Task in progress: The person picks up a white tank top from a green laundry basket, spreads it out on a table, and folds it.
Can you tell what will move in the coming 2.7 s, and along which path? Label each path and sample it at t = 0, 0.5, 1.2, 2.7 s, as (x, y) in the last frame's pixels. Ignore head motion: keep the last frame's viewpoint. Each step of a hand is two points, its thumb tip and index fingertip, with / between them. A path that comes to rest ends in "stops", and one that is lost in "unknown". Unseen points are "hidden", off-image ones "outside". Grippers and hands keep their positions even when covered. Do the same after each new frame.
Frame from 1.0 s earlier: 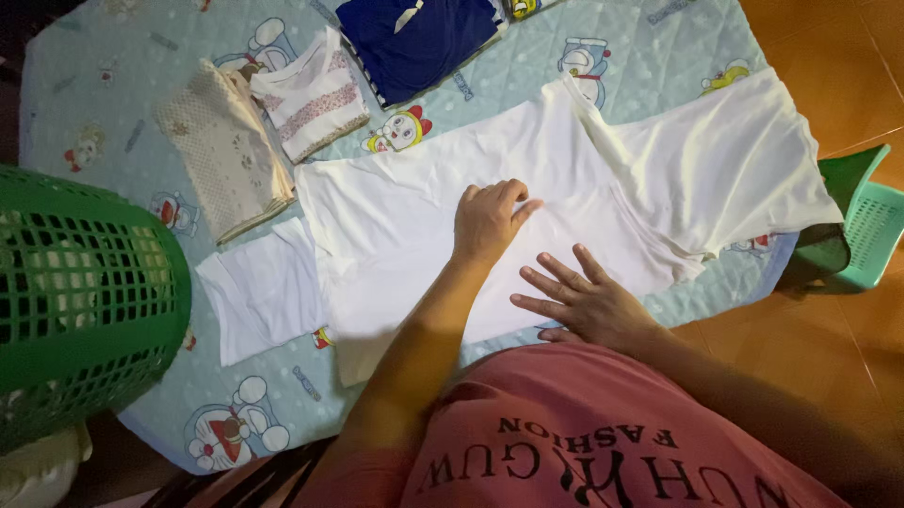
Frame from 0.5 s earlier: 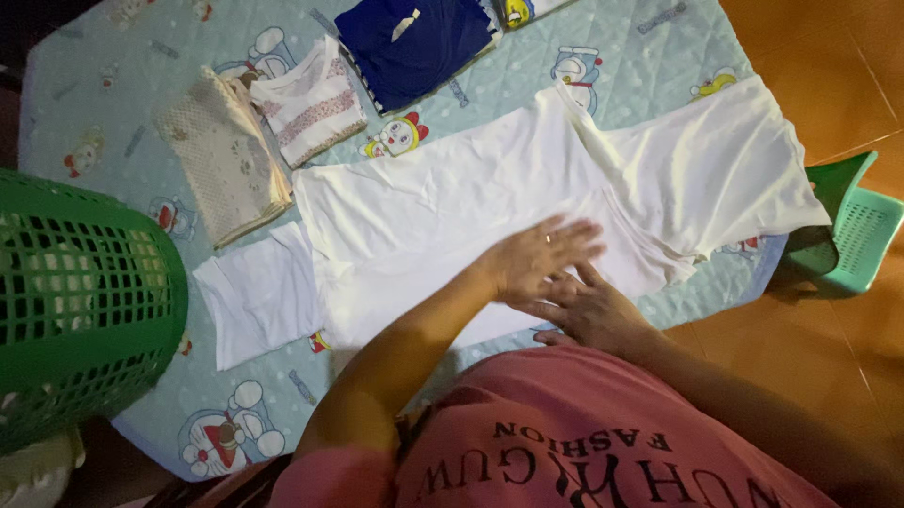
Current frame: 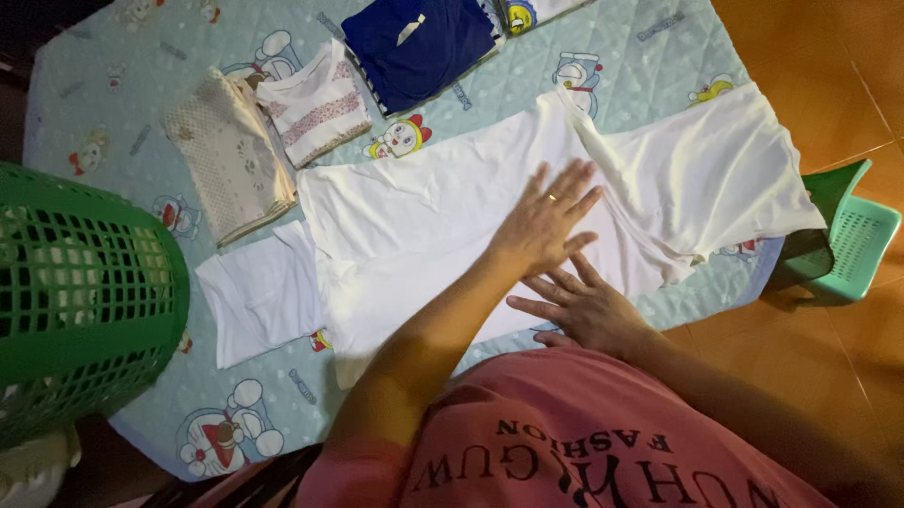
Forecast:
white tank top: (487, 237) (484, 238) (477, 235) (439, 244)
left hand: (593, 235)/(597, 187) (591, 233)/(591, 181) (492, 307)/(496, 263) (357, 264)/(348, 245)
right hand: (529, 342)/(504, 300) (535, 340)/(511, 301) (533, 340)/(508, 293) (391, 324)/(388, 280)

